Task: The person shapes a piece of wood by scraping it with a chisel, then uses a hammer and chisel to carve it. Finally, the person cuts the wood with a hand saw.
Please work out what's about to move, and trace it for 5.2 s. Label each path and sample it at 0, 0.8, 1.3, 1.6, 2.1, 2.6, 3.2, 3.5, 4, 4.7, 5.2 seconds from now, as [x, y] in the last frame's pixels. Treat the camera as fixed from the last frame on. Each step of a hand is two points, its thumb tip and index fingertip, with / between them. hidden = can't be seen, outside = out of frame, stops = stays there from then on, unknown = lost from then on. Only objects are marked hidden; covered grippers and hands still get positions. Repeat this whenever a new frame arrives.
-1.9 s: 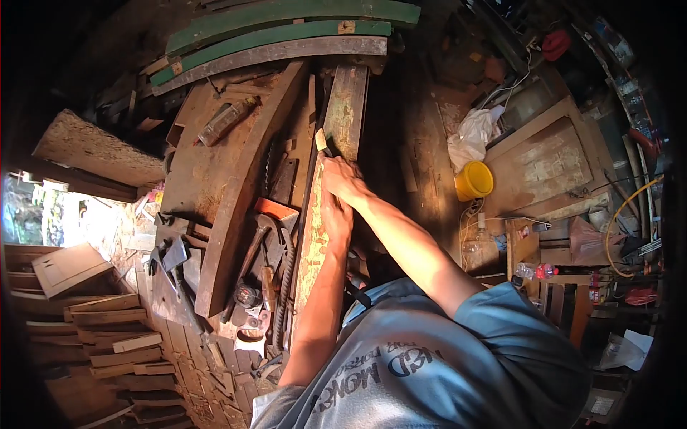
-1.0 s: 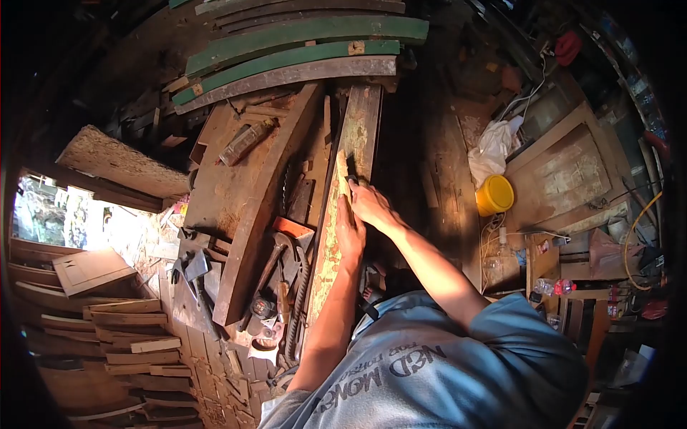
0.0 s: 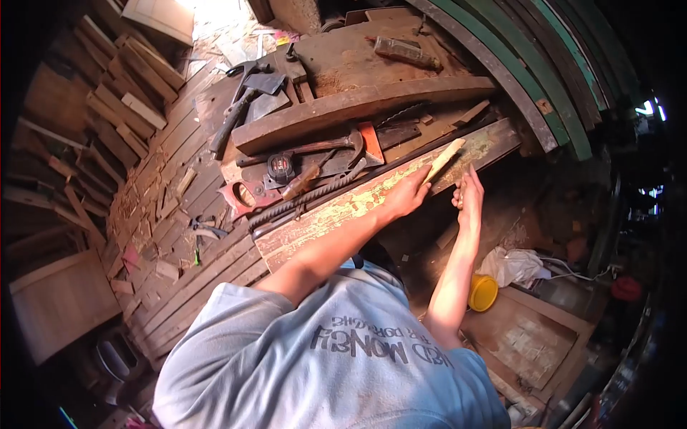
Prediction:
pale yellow wood piece: [442, 162] [296, 220] [302, 224] [309, 212] [316, 222] [309, 230] [304, 231] [301, 217] [313, 219] [288, 221] [284, 229]
wooden-handled chisel: [306, 177] [306, 177] [323, 135] [356, 121] [318, 149] [289, 198] [283, 201] [298, 178] [330, 180] [325, 197] [311, 202]
left hand: [428, 187]/[428, 166] [321, 249]/[305, 237] [325, 256]/[304, 239] [312, 259]/[305, 231] [294, 251]/[292, 234] [296, 253]/[276, 239] [299, 253]/[280, 239] [291, 243]/[277, 232] [282, 235]/[280, 236] [300, 249]/[289, 256] [303, 239]/[299, 251]
right hand: [463, 175]/[465, 164] [345, 162]/[331, 147] [321, 146]/[313, 134] [377, 92]/[347, 110] [317, 116]/[312, 148] [283, 165]/[286, 200] [284, 165]/[274, 188] [317, 137]/[305, 155] [341, 138]/[329, 161] [322, 168]/[324, 189] [304, 192]/[312, 206]

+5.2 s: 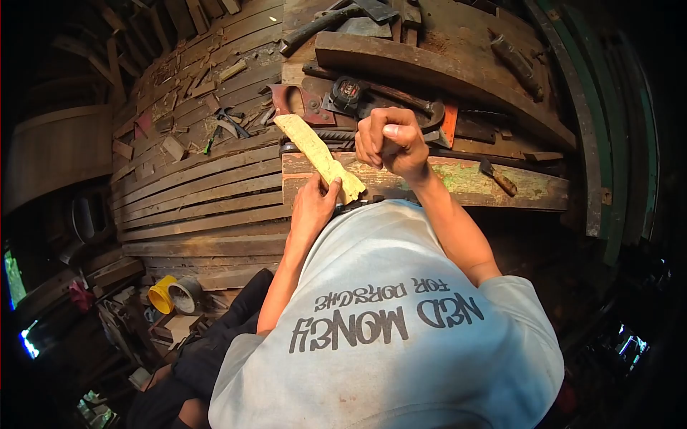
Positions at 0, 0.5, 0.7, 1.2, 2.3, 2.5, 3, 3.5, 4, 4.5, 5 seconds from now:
pale yellow wood piece: [320, 158] [323, 153] [323, 153] [323, 154] [341, 168] stops
wooden-handled chisel: [388, 145] [370, 146] [372, 146] [368, 133] [336, 144] [320, 140] [320, 146] [341, 139] [354, 142] [350, 142] [333, 137]
long-handled claw hammer: [386, 91] [386, 91] [386, 91] [386, 91] [389, 92] [385, 87] [465, 160] [450, 127] [470, 114] [501, 102] [441, 114]
left hand: [338, 178]/[326, 187] [343, 177]/[328, 186] [342, 177]/[328, 186] [343, 177]/[329, 185] [355, 127]/[348, 141] [344, 125]/[341, 139] [344, 129]/[339, 143] [361, 125]/[354, 144] [374, 129]/[363, 143] [373, 131]/[365, 142] [358, 126]/[353, 134]
right hand: [386, 130]/[383, 149] [367, 138]/[370, 154] [368, 138]/[372, 153] [362, 115]/[363, 140] [402, 85]/[383, 91] [407, 86]/[392, 91] [452, 112]/[459, 126] [438, 142]/[445, 139] [457, 122]/[471, 125] [465, 119]/[473, 119] [445, 124]/[442, 117]

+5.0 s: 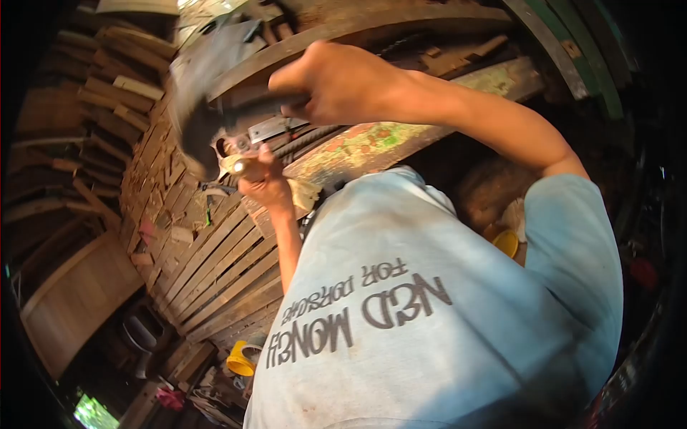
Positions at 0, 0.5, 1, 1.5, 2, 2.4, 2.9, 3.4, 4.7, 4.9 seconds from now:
wooden-handled chisel: [249, 169] [240, 175] [243, 178] [232, 190] [214, 204] [238, 177] [242, 166] [256, 168] [264, 162] [270, 160]
long-handled claw hammer: [274, 102] [260, 108] [225, 85] [326, 76] [351, 89] [353, 89] [355, 89] [351, 82] [309, 77] [276, 39]
left hand: [263, 147]/[264, 156] [257, 149]/[259, 157] [259, 151]/[258, 167] [229, 169]/[240, 184] [217, 186]/[225, 194] [257, 165]/[254, 167] [259, 157]/[259, 157] [274, 161]/[270, 161] [283, 154]/[275, 154] [286, 155]/[278, 159]
right hand: [302, 101]/[297, 96] [289, 91]/[281, 90] [257, 102]/[247, 100] [326, 89]/[336, 85] [341, 100]/[346, 82] [347, 101]/[346, 78] [347, 99]/[347, 78] [350, 84]/[347, 78] [269, 80]/[277, 72] [245, 65]/[254, 52]

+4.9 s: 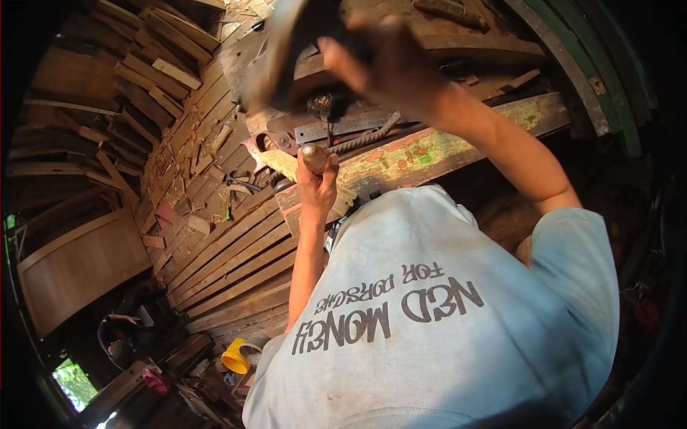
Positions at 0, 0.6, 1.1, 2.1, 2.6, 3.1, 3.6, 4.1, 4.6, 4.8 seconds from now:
wooden-handled chisel: [315, 159] [313, 159] [317, 159] [311, 169] [336, 159] [321, 167] [289, 178] [289, 198] [279, 212] [275, 206]
long-handled claw hammer: [349, 45] [350, 36] [357, 95] [367, 64] [373, 85] [362, 82] [279, 81] [303, 138] [405, 108] [415, 120]
left hand: [331, 157]/[323, 159] [332, 157]/[325, 157] [335, 158]/[328, 157] [331, 168]/[326, 165] [340, 173]/[332, 160] [332, 173]/[319, 163] [308, 177]/[306, 171] [304, 198]/[303, 185] [258, 222]/[271, 202] [241, 217]/[256, 199]
right hand: [322, 62]/[331, 52] [318, 60]/[325, 53] [326, 84]/[324, 79] [336, 71]/[337, 68] [371, 94]/[359, 80] [353, 92]/[347, 84] [285, 88]/[273, 83] [302, 130]/[275, 124] [386, 110]/[393, 100] [398, 123]/[405, 116]

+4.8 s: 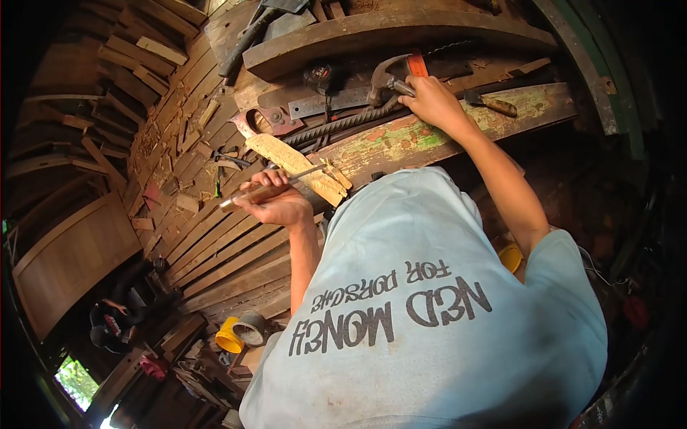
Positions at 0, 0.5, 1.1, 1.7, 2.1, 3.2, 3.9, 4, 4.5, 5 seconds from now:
pale yellow wood piece: [297, 166] [299, 167] [296, 168] [278, 161] [277, 161] [297, 149] [290, 139] [286, 144] [289, 152] [292, 155]
wooden-handled chisel: [268, 190] [281, 165] [277, 167] [262, 173] [261, 170] [284, 160] [260, 171] [263, 167] [261, 164] [273, 165]
small wood chip: [338, 175] [339, 184] [362, 68] [371, 63] stops
left hand: [232, 203]/[248, 183] [295, 163]/[278, 169] [294, 160]/[285, 168] [273, 158]/[272, 162] [273, 156]/[268, 164] [299, 148]/[288, 154] [268, 153]/[271, 159] [272, 151]/[274, 155] [274, 149]/[276, 145] [285, 152]/[286, 148]
right hand: [404, 100]/[411, 93] [345, 176]/[324, 176] [349, 119]/[340, 103] [332, 187]/[332, 176] [337, 179]/[328, 166] [329, 137]/[331, 127] [329, 157]/[321, 159] [327, 159]/[315, 160] [333, 170]/[318, 170] [336, 176]/[322, 182]

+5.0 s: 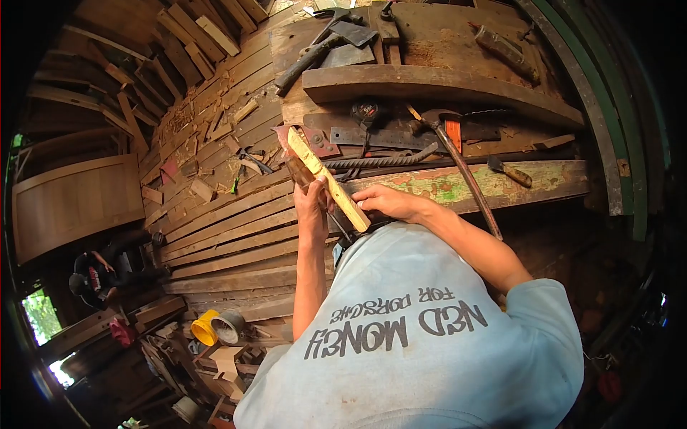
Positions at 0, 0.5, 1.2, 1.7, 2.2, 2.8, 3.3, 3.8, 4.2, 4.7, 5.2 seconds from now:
pale yellow wood piece: [327, 180] [330, 176] [304, 204] [324, 193] [360, 123] [296, 207] [330, 211] [341, 200] [346, 196] [350, 192] hidden
wooden-handled chisel: [307, 183] [311, 181] [284, 195] [301, 188] [370, 175] [341, 218] hidden hidden hidden hidden hidden
hand saw with red handle: [379, 137] [379, 137] [379, 137] [379, 137] [379, 137] [379, 137] [379, 137] [373, 134] [350, 130] [340, 76] hidden
left hand: [321, 176]/[323, 171] [334, 179]/[324, 171] [290, 194]/[308, 192] [313, 183]/[310, 179] [371, 184]/[359, 167] [269, 228]/[270, 225] [300, 227]/[297, 231] [342, 215]/[324, 192] [344, 214]/[328, 193] [336, 208]/[323, 191] unknown
right hand: [359, 208]/[345, 210] [359, 203]/[346, 206] [351, 195]/[351, 200] [339, 217]/[332, 193] [386, 152]/[374, 129] [347, 218]/[337, 198] [375, 118]/[362, 107] [290, 128]/[282, 136] [265, 122]/[256, 126] [256, 53]/[231, 63] unknown

